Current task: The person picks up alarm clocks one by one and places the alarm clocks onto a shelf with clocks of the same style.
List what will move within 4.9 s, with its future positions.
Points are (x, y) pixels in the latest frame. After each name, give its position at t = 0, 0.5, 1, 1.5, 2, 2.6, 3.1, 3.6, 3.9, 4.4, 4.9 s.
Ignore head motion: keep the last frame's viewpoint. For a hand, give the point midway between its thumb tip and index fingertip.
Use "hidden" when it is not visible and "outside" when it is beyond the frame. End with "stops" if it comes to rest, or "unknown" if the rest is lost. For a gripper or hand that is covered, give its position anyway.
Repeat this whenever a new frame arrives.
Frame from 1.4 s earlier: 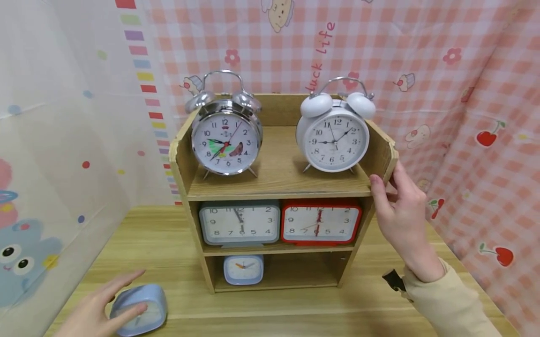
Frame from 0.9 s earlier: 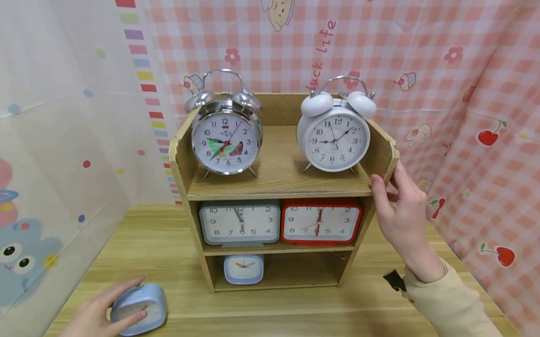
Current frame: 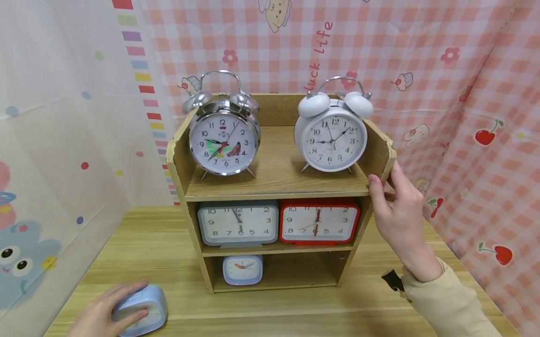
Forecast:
small light blue square alarm clock: (140, 310) (154, 310) (196, 307) (242, 305) (283, 302) (302, 297) (309, 286) (313, 276) (312, 272) stops
left hand: (154, 292) (166, 294) (207, 291) (252, 292) (290, 290) (308, 286) (315, 279) (318, 270) (317, 266) (317, 263) (312, 261)

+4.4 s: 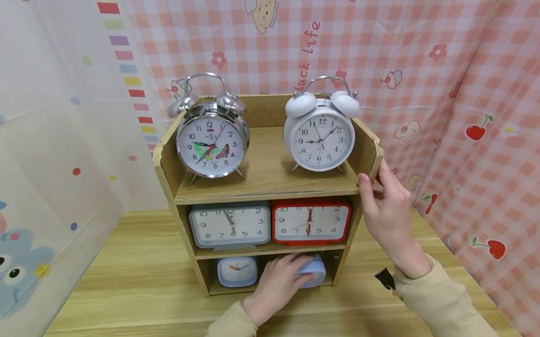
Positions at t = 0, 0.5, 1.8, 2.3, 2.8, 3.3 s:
left hand: (311, 262) (307, 261) (306, 259) (308, 259) (323, 280) (305, 294)

